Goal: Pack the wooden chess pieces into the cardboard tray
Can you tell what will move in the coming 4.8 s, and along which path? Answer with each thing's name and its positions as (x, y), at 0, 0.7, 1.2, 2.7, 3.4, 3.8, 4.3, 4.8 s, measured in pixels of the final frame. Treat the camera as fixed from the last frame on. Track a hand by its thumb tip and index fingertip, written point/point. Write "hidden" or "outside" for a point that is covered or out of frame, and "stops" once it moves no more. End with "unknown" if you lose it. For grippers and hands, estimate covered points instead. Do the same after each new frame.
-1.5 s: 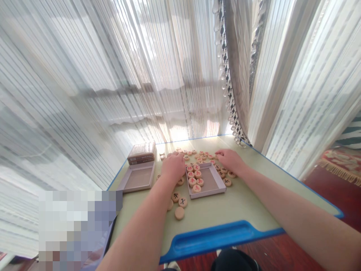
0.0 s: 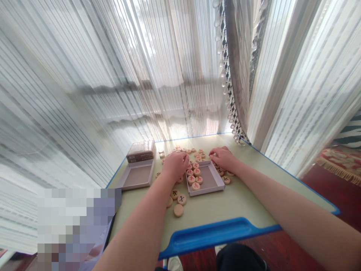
round wooden chess piece with red character: hidden (210, 154) (206, 168) (205, 179) (203, 186) stops
right hand: (210, 154)/(209, 157) (210, 155)/(207, 155) (204, 169)/(203, 170) (212, 177)/(208, 178) (208, 185)/(207, 183) (206, 188)/(206, 183) stops

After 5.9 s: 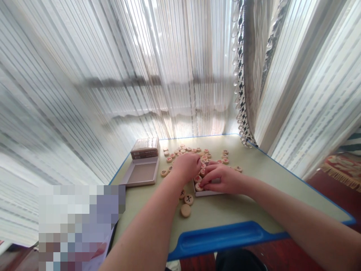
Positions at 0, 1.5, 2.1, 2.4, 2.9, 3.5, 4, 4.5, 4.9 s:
left hand: (200, 161)/(198, 164) (200, 160)/(198, 164) (200, 160)/(198, 164) (199, 159)/(198, 163) (199, 160)/(198, 163) (200, 159)/(198, 163) (190, 158)/(192, 156) (183, 160)/(192, 156) (184, 163)/(192, 161)
right hand: (205, 188)/(201, 188) (204, 189)/(199, 187) (204, 175)/(201, 175) (203, 180)/(199, 179) (204, 180)/(200, 179) (207, 172)/(202, 170) (221, 154)/(219, 153) (229, 152)/(225, 150) (233, 155)/(231, 158)

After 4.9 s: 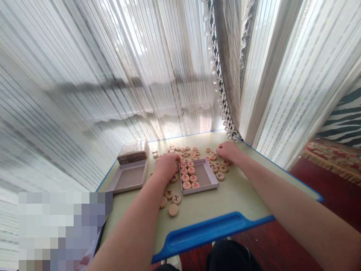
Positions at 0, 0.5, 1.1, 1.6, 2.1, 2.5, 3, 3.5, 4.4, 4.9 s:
left hand: (172, 164)/(180, 161) (164, 159)/(170, 154) (171, 161)/(180, 155) (173, 162)/(181, 157) (177, 160)/(182, 160) (177, 160)/(181, 161) (179, 163)/(180, 165) (180, 164)/(179, 165) (176, 163)/(174, 166) (176, 163)/(174, 166)
right hand: (219, 151)/(218, 154) (213, 146)/(214, 153) (193, 150)/(189, 149) (207, 146)/(202, 141) (203, 152)/(200, 153) (199, 150)/(197, 146) (201, 160)/(197, 159) (201, 163)/(196, 163) (192, 181)/(188, 180) (190, 182)/(188, 182)

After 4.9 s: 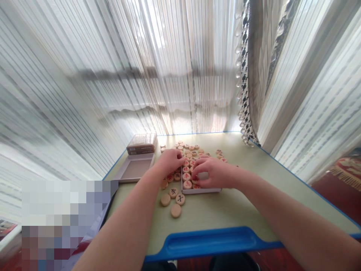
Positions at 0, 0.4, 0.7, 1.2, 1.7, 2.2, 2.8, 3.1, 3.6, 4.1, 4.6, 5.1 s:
left hand: (183, 160)/(180, 162) (183, 161)/(180, 163) (182, 160)/(180, 163) (183, 160)/(181, 163) (179, 158)/(187, 155) (176, 160)/(185, 154) (172, 155)/(180, 147) (169, 150)/(174, 140) unknown
right hand: (197, 183)/(194, 183) (196, 180)/(194, 179) (198, 179)/(196, 179) (203, 172)/(197, 172) (206, 159)/(203, 159) (203, 157)/(198, 158) (201, 156)/(200, 157) (200, 157)/(200, 158) (199, 154)/(197, 154) (200, 154)/(199, 154) (201, 151)/(200, 149) (201, 153)/(198, 152)

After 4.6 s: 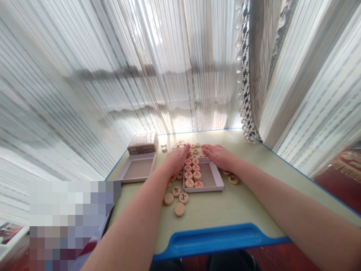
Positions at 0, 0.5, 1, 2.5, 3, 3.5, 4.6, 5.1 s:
left hand: (190, 145)/(192, 155) (189, 146)/(190, 156) (192, 149)/(191, 156) (194, 152)/(190, 159) (188, 147)/(186, 154) (190, 147)/(191, 148) (183, 152)/(182, 154) (185, 153)/(188, 154)

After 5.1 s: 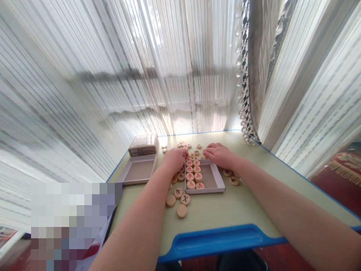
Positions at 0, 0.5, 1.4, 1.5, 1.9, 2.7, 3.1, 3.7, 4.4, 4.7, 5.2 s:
round wooden chess piece with red character: hidden hidden hidden hidden (208, 152) (206, 172) (208, 178) (209, 180) (207, 180) (200, 182) (200, 184)
left hand: (186, 155)/(188, 156) (182, 155)/(187, 152) (175, 154)/(183, 150) (176, 155)/(182, 152) (177, 157)/(185, 154) (187, 156)/(188, 158) stops
right hand: (204, 153)/(203, 154) (208, 151)/(204, 151) (208, 152)/(207, 149) (207, 152)/(207, 150) (207, 151)/(207, 150) (206, 172)/(205, 170) (210, 176)/(209, 173) (212, 183)/(212, 180) (210, 182)/(209, 178) (204, 186)/(205, 182) (202, 187)/(203, 185)

